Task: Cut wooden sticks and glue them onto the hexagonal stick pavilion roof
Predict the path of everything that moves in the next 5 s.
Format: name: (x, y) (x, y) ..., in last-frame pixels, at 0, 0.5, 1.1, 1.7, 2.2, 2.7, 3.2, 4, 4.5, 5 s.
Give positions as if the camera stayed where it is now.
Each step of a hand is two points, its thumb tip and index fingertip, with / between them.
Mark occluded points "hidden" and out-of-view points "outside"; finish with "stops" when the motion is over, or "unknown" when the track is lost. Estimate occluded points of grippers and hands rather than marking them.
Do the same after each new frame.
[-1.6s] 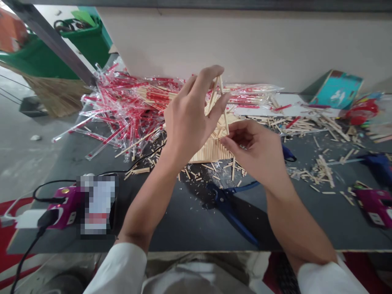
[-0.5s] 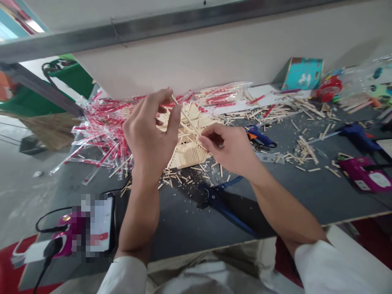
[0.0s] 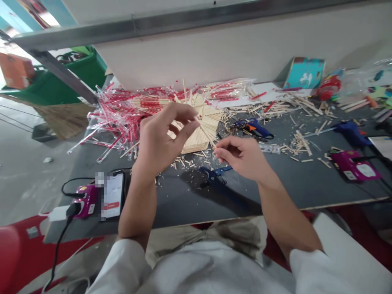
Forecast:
short wooden stick: (206, 136) (206, 179) (191, 172) (188, 168) (187, 170) (188, 170) (181, 169) hidden hidden hidden
blue cutter: (217, 177) (217, 177) (217, 177) (221, 181) (205, 187) (202, 185) (235, 179) (250, 180) (254, 179) (254, 179)
left hand: (196, 123)/(198, 116) (198, 182)/(205, 177) (191, 174)/(197, 176) (189, 174)/(192, 176) (187, 172)/(191, 180) (189, 172)/(190, 181) (181, 173)/(185, 171) (150, 109)/(148, 106) unknown
right hand: (215, 151)/(217, 151) (214, 179)/(214, 180) (227, 204)/(224, 170) (227, 189)/(226, 182) (203, 199)/(201, 191) (201, 197)/(199, 187) (233, 192)/(234, 180) (252, 188)/(255, 169) stops

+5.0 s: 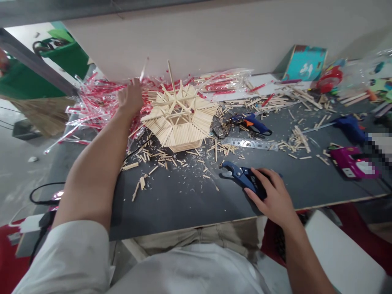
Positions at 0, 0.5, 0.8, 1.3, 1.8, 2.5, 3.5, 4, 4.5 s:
short wooden stick: hidden hidden hidden hidden hidden (194, 198) (180, 199) hidden hidden
bundle of wooden chopsticks: hidden hidden hidden hidden hidden (210, 187) (211, 195) (248, 198) (215, 206)
right hand: (248, 188)/(252, 168) (248, 188)/(252, 169) (248, 188)/(252, 169) (248, 188)/(252, 169) (252, 189)/(257, 166) (201, 197)/(202, 198) (191, 201)/(207, 197) (252, 186)/(248, 194) (200, 206)/(213, 218)

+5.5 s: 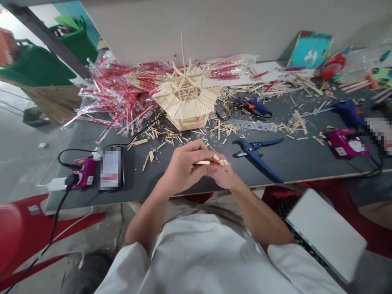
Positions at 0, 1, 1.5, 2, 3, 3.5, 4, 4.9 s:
short wooden stick: (202, 163) (181, 151) (190, 180) (162, 184) (193, 163) hidden hidden (184, 133)
bundle of wooden chopsticks: (219, 161) (201, 159) (204, 170) (183, 168) (193, 163) stops
clear and red plastic wrappers: hidden hidden (215, 170) (279, 135) (183, 154) hidden hidden hidden
left hand: (220, 164)/(222, 159) (191, 149)/(190, 145) (192, 175)/(183, 174) (161, 179)/(155, 183) (201, 160)/(203, 160) unknown
right hand: (200, 167)/(203, 170) (197, 169)/(212, 175) (213, 168)/(217, 167) (287, 151)/(289, 158) (193, 168)/(192, 169) (215, 240)/(226, 192) (233, 193)/(217, 180) (200, 156)/(203, 157)

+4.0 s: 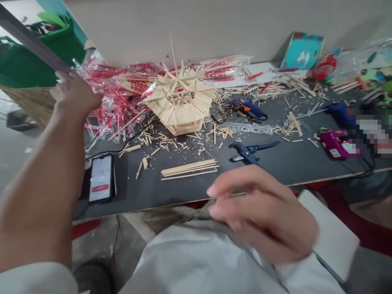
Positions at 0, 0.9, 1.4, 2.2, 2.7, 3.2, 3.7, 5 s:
short wooden stick: hidden (179, 140) (175, 145) (183, 145) (185, 146) (187, 146) (188, 146) (192, 165)
long wooden stick: hidden (192, 160) (205, 149) (193, 137) (192, 135) (193, 134) (193, 134) (205, 145)
left hand: (113, 96)/(72, 71) (179, 147)/(186, 146) (177, 147)/(181, 145) (185, 149)/(188, 147) (185, 150)/(188, 149) (186, 151)/(189, 151) (187, 151)/(189, 151) (205, 156)/(202, 166)
right hand: (232, 216)/(214, 211) (197, 162)/(200, 163) (205, 155)/(198, 151) (188, 145)/(186, 146) (186, 146)/(186, 145) (185, 149)/(188, 149) (186, 148)/(191, 149) (197, 153)/(202, 152)

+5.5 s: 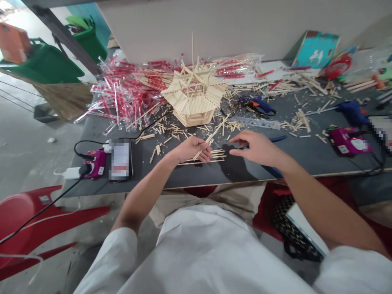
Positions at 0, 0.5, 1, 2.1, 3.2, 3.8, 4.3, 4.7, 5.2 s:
short wooden stick: (201, 150) (203, 148) (203, 149) (202, 153) (206, 152) (195, 139) (198, 154) (199, 152) (190, 135)
blue cutter: (269, 159) (259, 150) (245, 148) (231, 146) (228, 151) (258, 139) (267, 144) (262, 141) (264, 142)
long wooden stick: (214, 134) (215, 133) (214, 132) (215, 139) (218, 140) hidden hidden hidden (208, 125)
left hand: (214, 143)/(210, 153) (216, 141)/(212, 150) (215, 140)/(212, 148) (214, 147)/(212, 155) (215, 150)/(212, 158) (195, 141)/(191, 148) (198, 157)/(196, 156) (199, 157)/(197, 158) (195, 139)/(193, 144)
right hand: (230, 151)/(231, 144) (259, 161)/(269, 141) (245, 157)/(254, 164) (229, 154)/(238, 162) (228, 158)/(237, 165) (258, 149)/(272, 146) (264, 149)/(282, 136) (252, 148)/(258, 139) (225, 118)/(222, 104)

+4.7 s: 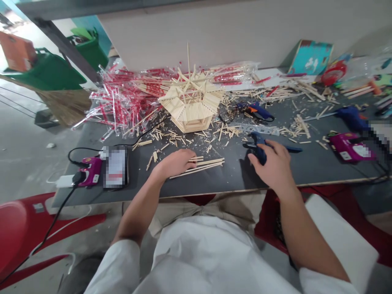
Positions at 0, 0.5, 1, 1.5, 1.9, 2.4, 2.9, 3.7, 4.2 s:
short wooden stick: (196, 158) (187, 142) (194, 142) (194, 147) (195, 147) (193, 143) (193, 145) (192, 148) (192, 149)
long wooden stick: hidden (204, 132) (206, 127) (198, 131) (203, 132) (199, 131) (198, 133) (195, 133) (196, 136)
left hand: (196, 164)/(194, 165) (191, 146)/(190, 151) (202, 144)/(201, 150) (203, 152)/(202, 154) (203, 151)/(202, 155) (193, 151)/(191, 153) (195, 152)/(191, 157) (196, 153)/(196, 157) (196, 155)/(190, 160)
right hand: (251, 154)/(257, 145) (221, 125)/(218, 111) (199, 136)/(199, 136) (194, 144)/(197, 145) (195, 144)/(197, 145) (191, 145)/(196, 145) (190, 147)/(195, 148) (189, 146)/(195, 148) (189, 150)/(194, 151)

